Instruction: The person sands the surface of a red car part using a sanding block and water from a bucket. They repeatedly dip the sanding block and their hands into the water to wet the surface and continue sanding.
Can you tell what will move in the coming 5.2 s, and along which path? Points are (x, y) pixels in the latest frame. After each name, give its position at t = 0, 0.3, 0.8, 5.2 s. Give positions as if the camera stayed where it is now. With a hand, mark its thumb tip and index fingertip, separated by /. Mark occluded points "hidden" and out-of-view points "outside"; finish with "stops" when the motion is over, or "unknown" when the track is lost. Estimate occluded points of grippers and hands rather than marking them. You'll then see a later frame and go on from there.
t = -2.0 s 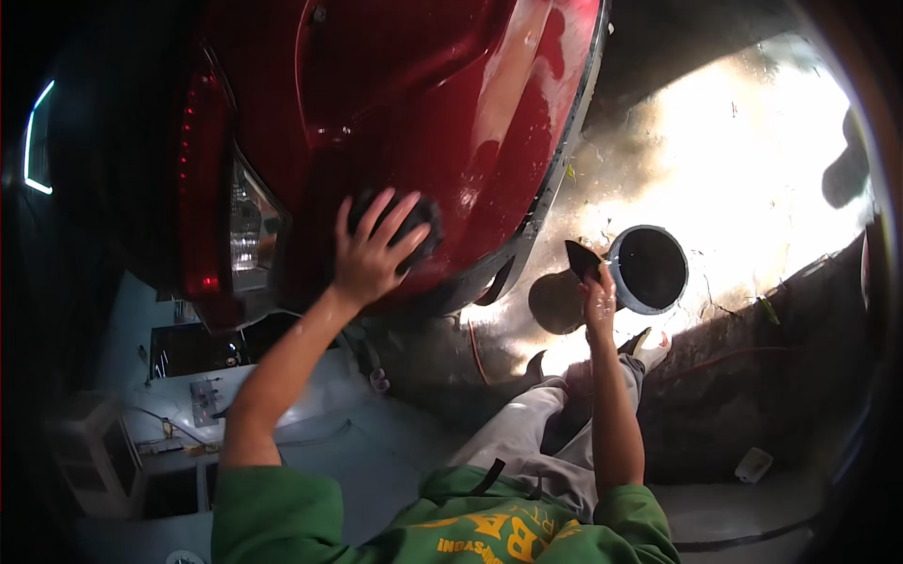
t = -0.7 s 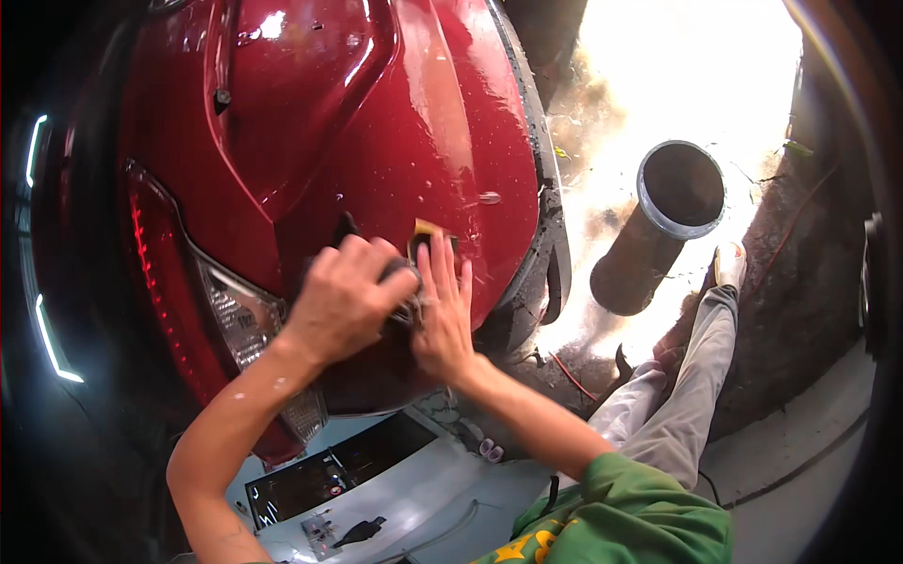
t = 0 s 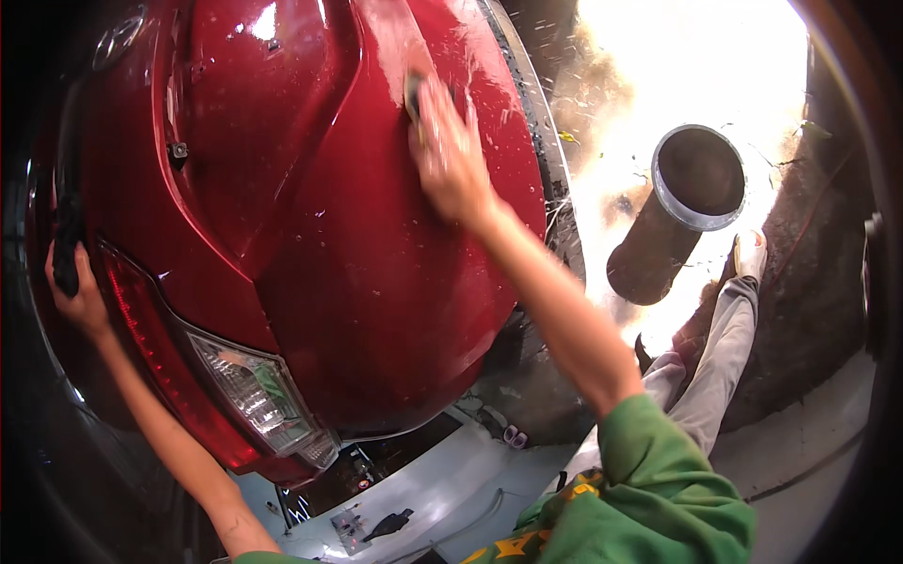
black and yellow sanding pad: (418, 102) (412, 170) (374, 127) (436, 356)
right hand: (415, 163)/(428, 108) (417, 216)/(422, 154) (383, 180)/(380, 119) (449, 381)/(466, 343)

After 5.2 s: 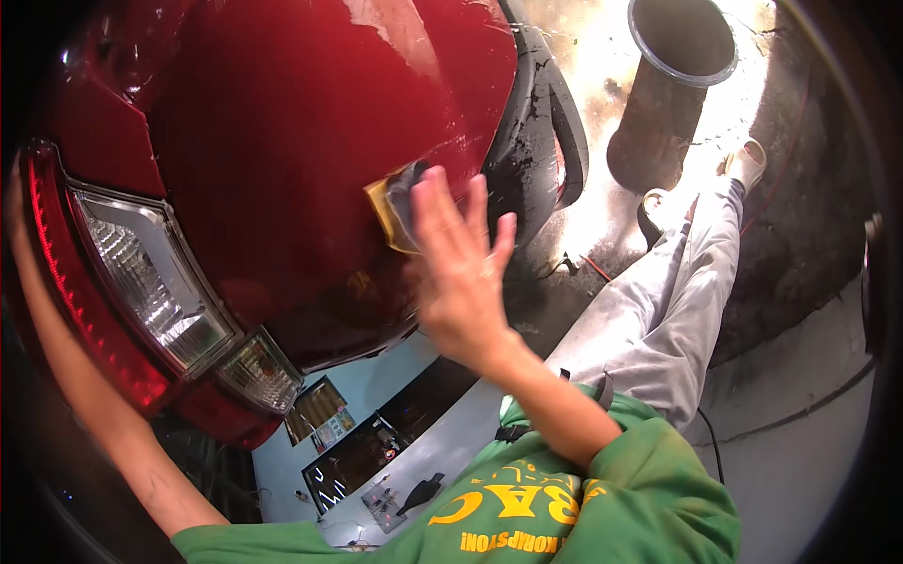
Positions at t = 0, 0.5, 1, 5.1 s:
black and yellow sanding pad: (402, 209) (563, 176) (557, 114) (453, 184)
right hand: (428, 248)/(440, 181) (550, 197)/(557, 181) (543, 136)/(532, 124) (442, 241)/(471, 178)

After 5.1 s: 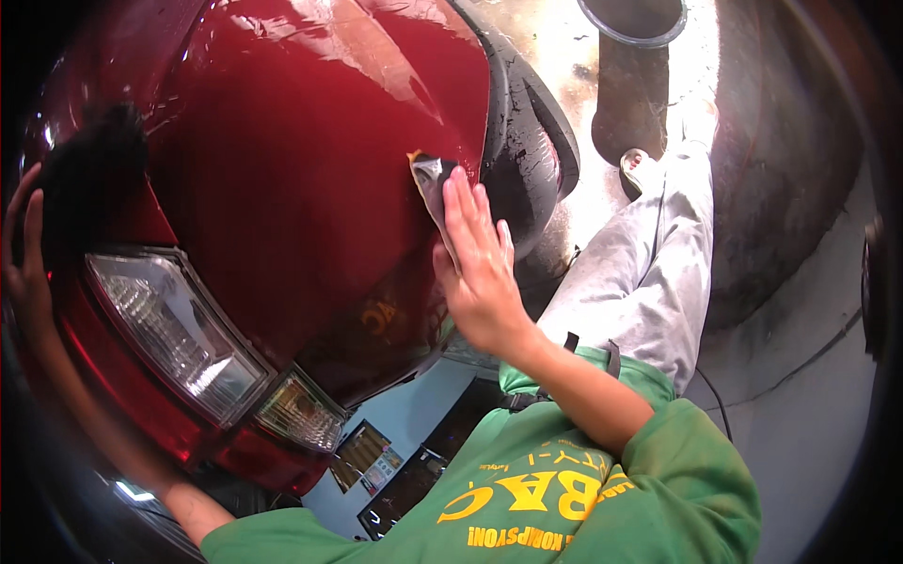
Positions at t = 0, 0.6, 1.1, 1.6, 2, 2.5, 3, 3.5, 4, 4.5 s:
black cloth: hidden (99, 202) (102, 201) (103, 193) (104, 186) (103, 180) (97, 197) (97, 197) (101, 190) (104, 182)
black and yellow sanding pad: (436, 195) (405, 198) (404, 207) (490, 142) (405, 191) (410, 126) (417, 194) (418, 211) (418, 219) (410, 122)
right hand: (437, 249)/(452, 185) (413, 256)/(419, 186) (412, 257)/(425, 186) (487, 183)/(490, 145) (416, 239)/(428, 169) (413, 207)/(424, 141) (428, 258)/(435, 189) (426, 272)/(440, 204) (429, 269)/(430, 194) (434, 196)/(422, 131)

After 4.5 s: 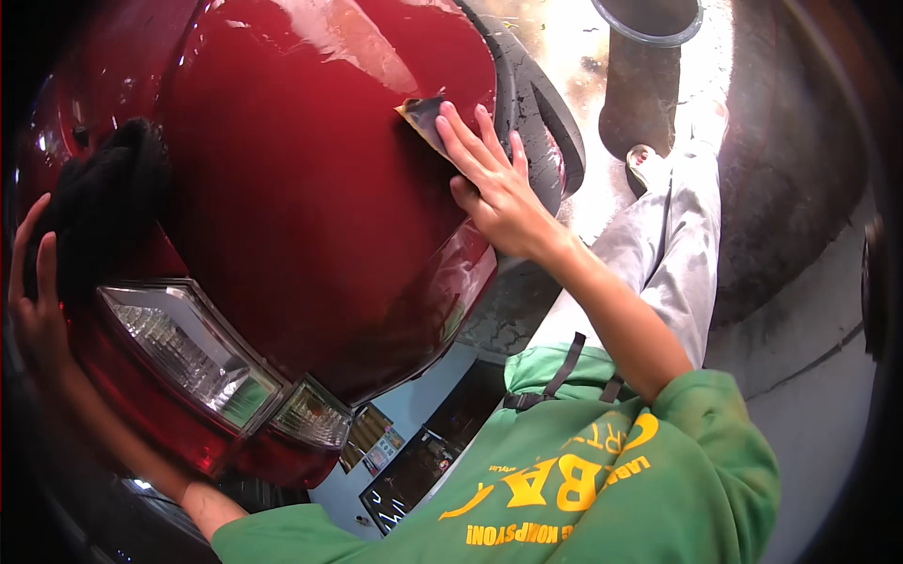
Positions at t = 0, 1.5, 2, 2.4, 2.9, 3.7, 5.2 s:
black cloth: (104, 197) (116, 204) (119, 198) (121, 199) (122, 195) (126, 193) (133, 190)
black and yellow sanding pad: (427, 125) (448, 205) (406, 189) (401, 260) (451, 186) (465, 129) (447, 201)
left hand: (45, 240)/(42, 207) (54, 239)/(54, 203) (53, 233)/(55, 196) (57, 236)/(56, 201) (57, 233)/(60, 197) stops
right hand: (452, 202)/(440, 135) (470, 240)/(458, 176) (419, 254)/(432, 178) (416, 297)/(420, 218) (468, 251)/(462, 185) (471, 194)/(478, 136) (439, 282)/(459, 208)

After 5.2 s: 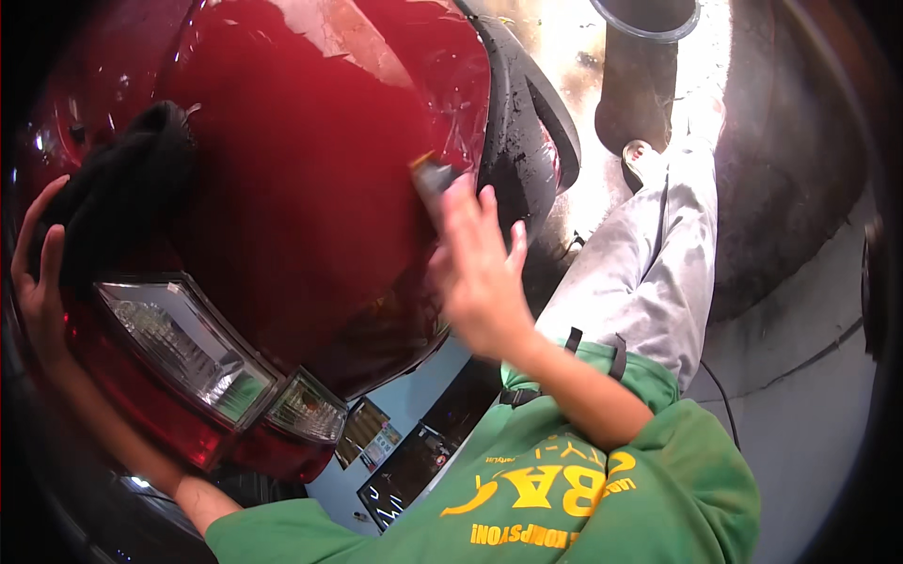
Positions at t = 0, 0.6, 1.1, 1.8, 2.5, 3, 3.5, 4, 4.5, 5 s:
black cloth: (124, 183) (121, 185) (127, 187) (406, 218) (391, 93) (504, 153) (359, 139) (42, 309) (46, 302) (43, 293)
black and yellow sanding pad: (436, 190) (398, 272) (532, 159) (674, 31) outside (557, 47) outside (284, 93) (262, 139) (228, 62)
left hand: (47, 227)/(56, 186) (55, 223)/(60, 184) (82, 239)/(79, 180) (418, 225)/(417, 215) (411, 108)/(413, 114) (511, 124)/(480, 98) (330, 123)/(335, 116) (30, 314)/(26, 314) (32, 313)/(32, 307) (29, 300)/(28, 297)
right hand: (428, 273)/(448, 198) (437, 280)/(423, 226) (543, 189)/(531, 152) (686, 46)/(667, 36) outside (583, 52)/(549, 34) outside (285, 131)/(268, 74) (274, 170)/(246, 118) (247, 128)/(217, 75)

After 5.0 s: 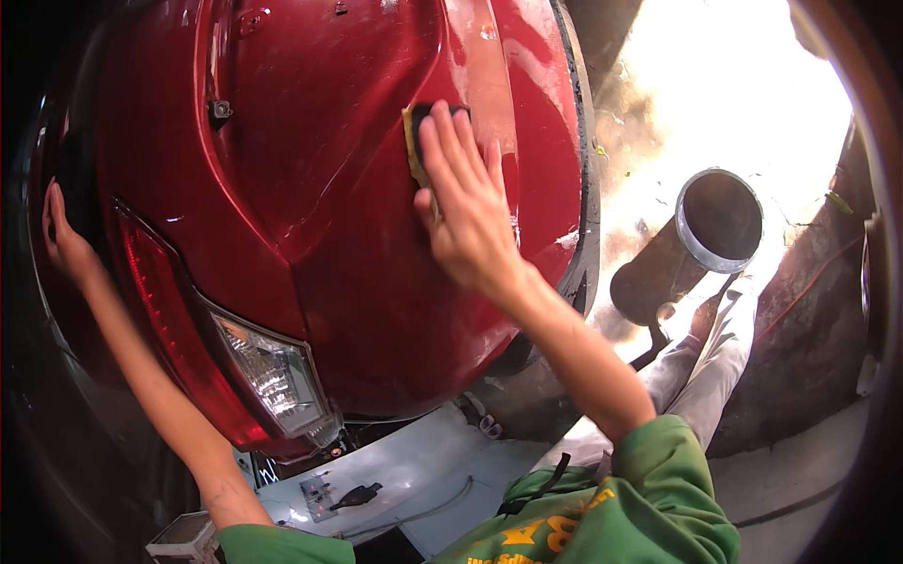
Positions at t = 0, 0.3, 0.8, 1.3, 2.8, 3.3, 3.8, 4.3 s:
black cloth: (76, 190) (77, 198) (208, 268) (425, 348) hidden hidden hidden hidden
black and yellow sanding pad: (432, 141) (424, 97) (690, 287) hidden hidden (855, 251) hidden hidden
left hand: (56, 194)/(54, 183) (57, 191)/(56, 179) (94, 171)/(82, 173) (408, 345)/(404, 336) unknown
right hand: (414, 223)/(417, 151) (411, 185)/(410, 119) (708, 316)/(693, 277) unknown

